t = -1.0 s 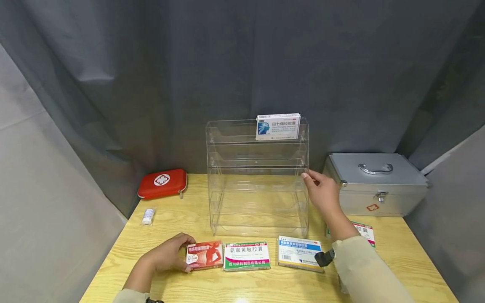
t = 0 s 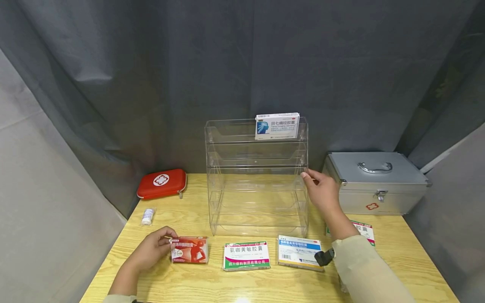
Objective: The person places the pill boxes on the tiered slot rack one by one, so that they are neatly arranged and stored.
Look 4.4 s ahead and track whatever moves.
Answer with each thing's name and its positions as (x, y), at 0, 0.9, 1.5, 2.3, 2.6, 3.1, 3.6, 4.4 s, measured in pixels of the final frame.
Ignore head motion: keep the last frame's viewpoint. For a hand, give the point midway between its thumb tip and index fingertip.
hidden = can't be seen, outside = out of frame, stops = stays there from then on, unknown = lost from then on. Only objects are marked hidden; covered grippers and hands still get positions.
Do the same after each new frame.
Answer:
red medicine box: (189, 250) (183, 161) (214, 118) (232, 114) (232, 118) (233, 125) stops
left hand: (186, 239) (173, 161) (201, 121) (222, 114) (223, 115) (227, 118) (223, 122) (217, 161)

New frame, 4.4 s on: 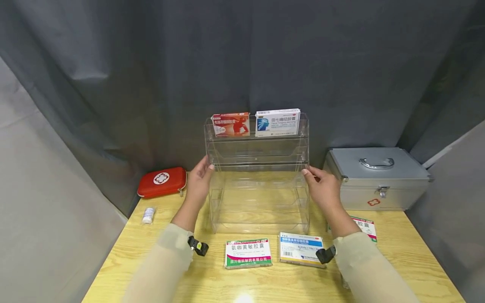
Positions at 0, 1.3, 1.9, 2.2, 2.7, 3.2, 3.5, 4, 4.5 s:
white, green and pink medicine box: (363, 227) (363, 227) (353, 229) (353, 229) (357, 228) (358, 216) (343, 192) (285, 150) (252, 145)
right hand: (311, 167) (373, 222) (372, 226) (372, 226) (377, 226) (382, 211) (369, 186) (312, 146) (278, 139)

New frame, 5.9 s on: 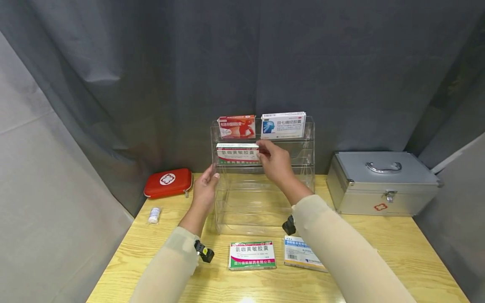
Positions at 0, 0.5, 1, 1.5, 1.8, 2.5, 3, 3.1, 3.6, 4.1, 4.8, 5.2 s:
white, blue and yellow medicine box: (367, 275) (367, 275) (367, 275) (370, 269) (367, 263) (366, 261) (362, 253) (363, 250) (365, 245) (365, 241) (368, 201) (343, 161)
right hand: (264, 149) (299, 175) (366, 226) (365, 244) (361, 236) (366, 251) (359, 245) (361, 242) (373, 250) (378, 236) (378, 194) (364, 156)

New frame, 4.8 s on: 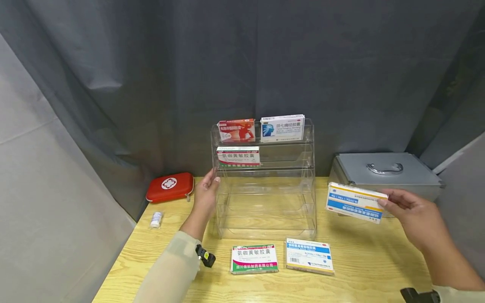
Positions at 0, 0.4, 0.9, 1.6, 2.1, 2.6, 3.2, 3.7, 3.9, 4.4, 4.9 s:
white, blue and yellow medicine box: (356, 203) (338, 165) (315, 142) (286, 146) (286, 151) (290, 148) (284, 134) (276, 143) (274, 140) (276, 152) (277, 153)
right hand: (379, 195) (363, 158) (341, 135) (291, 130) (286, 136) (308, 137) (296, 120) (277, 129) (277, 130) (275, 141) (276, 142)

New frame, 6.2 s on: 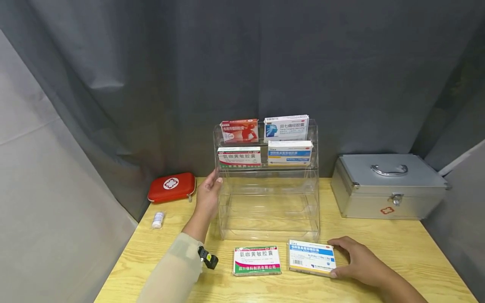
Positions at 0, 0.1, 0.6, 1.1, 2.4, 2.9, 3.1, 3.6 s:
white, blue and yellow medicine box: (312, 258) (312, 258) (314, 261) (318, 244) (295, 160) (257, 173) (250, 175) (239, 178)
right hand: (332, 254) (332, 255) (335, 255) (340, 232) (321, 153) (281, 166) (273, 169) (262, 173)

